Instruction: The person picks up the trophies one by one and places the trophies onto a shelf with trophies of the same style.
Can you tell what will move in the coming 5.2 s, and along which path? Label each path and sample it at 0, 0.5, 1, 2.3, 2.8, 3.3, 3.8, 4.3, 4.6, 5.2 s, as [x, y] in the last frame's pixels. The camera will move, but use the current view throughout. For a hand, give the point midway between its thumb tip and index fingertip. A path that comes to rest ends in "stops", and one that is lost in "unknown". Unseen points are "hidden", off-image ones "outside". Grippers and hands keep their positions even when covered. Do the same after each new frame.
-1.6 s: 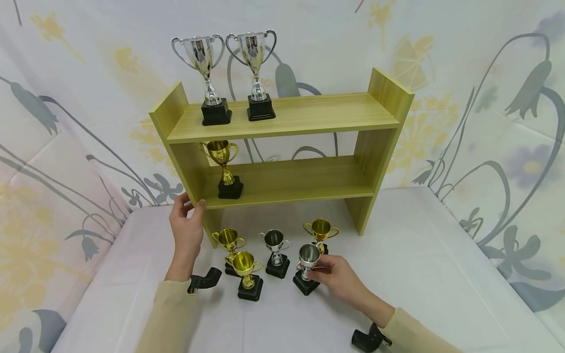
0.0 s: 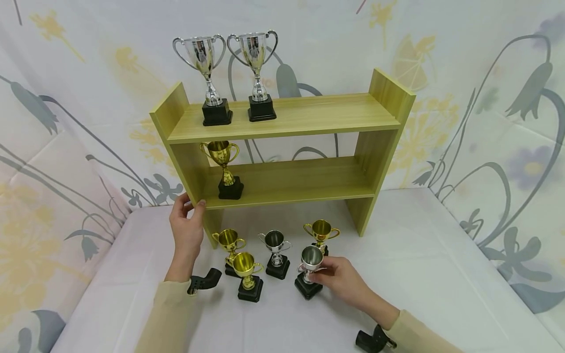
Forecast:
silver trophy with black base: [310, 271] [311, 270] [312, 268] [316, 258] [317, 257] [321, 248] [327, 237] [330, 230] [333, 225] [336, 218]
right hand: [308, 272] [309, 270] [310, 268] [315, 260] [316, 259] [319, 250] [325, 241] [328, 234] [331, 228] [335, 222]

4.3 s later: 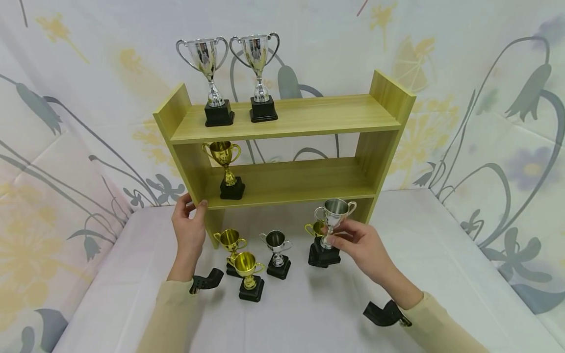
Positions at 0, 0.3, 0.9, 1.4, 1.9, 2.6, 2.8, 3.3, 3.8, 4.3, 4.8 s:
silver trophy with black base: [331, 230] [334, 225] [337, 218] [340, 212] [341, 205] [339, 199] [338, 196] [337, 191] [341, 181] [345, 164] [347, 156]
right hand: [329, 234] [332, 228] [336, 222] [337, 218] [337, 211] [337, 204] [336, 202] [335, 196] [338, 186] [343, 170] [344, 161]

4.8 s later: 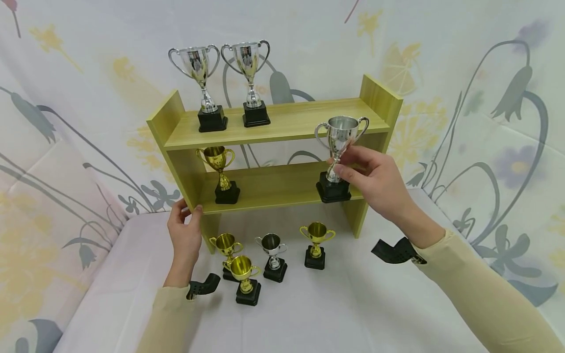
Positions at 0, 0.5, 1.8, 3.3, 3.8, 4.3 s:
silver trophy with black base: [338, 158] [335, 145] [335, 107] [320, 80] [316, 79] [309, 77]
right hand: [336, 163] [333, 149] [331, 115] [318, 79] [316, 77] [309, 72]

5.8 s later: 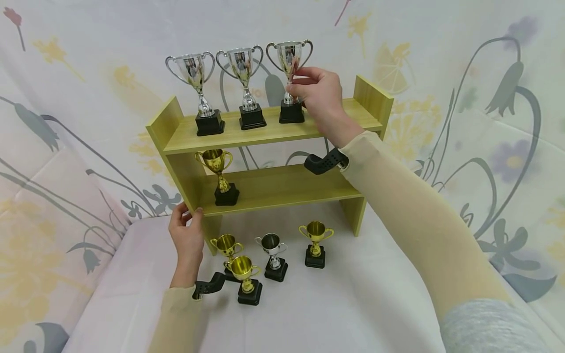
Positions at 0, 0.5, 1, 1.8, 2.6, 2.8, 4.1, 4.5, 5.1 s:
right hand: [290, 80] [290, 81] [291, 79] [300, 78] [310, 84] [311, 88] [305, 138] [302, 159] [300, 197]

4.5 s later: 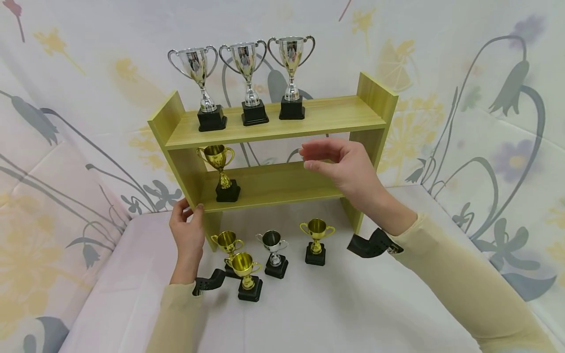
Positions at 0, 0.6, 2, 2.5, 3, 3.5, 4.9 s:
right hand: [305, 157] [302, 194] [297, 239] [297, 248] [295, 257] [293, 259] [279, 256]

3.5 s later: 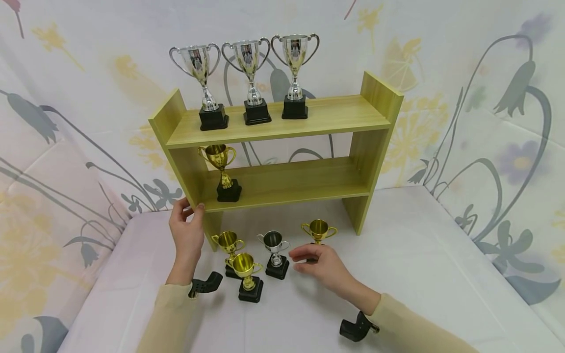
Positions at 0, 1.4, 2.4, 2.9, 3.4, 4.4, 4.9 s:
right hand: [294, 260] [280, 257] [277, 256] [276, 256] [277, 255] [280, 251] [281, 249]

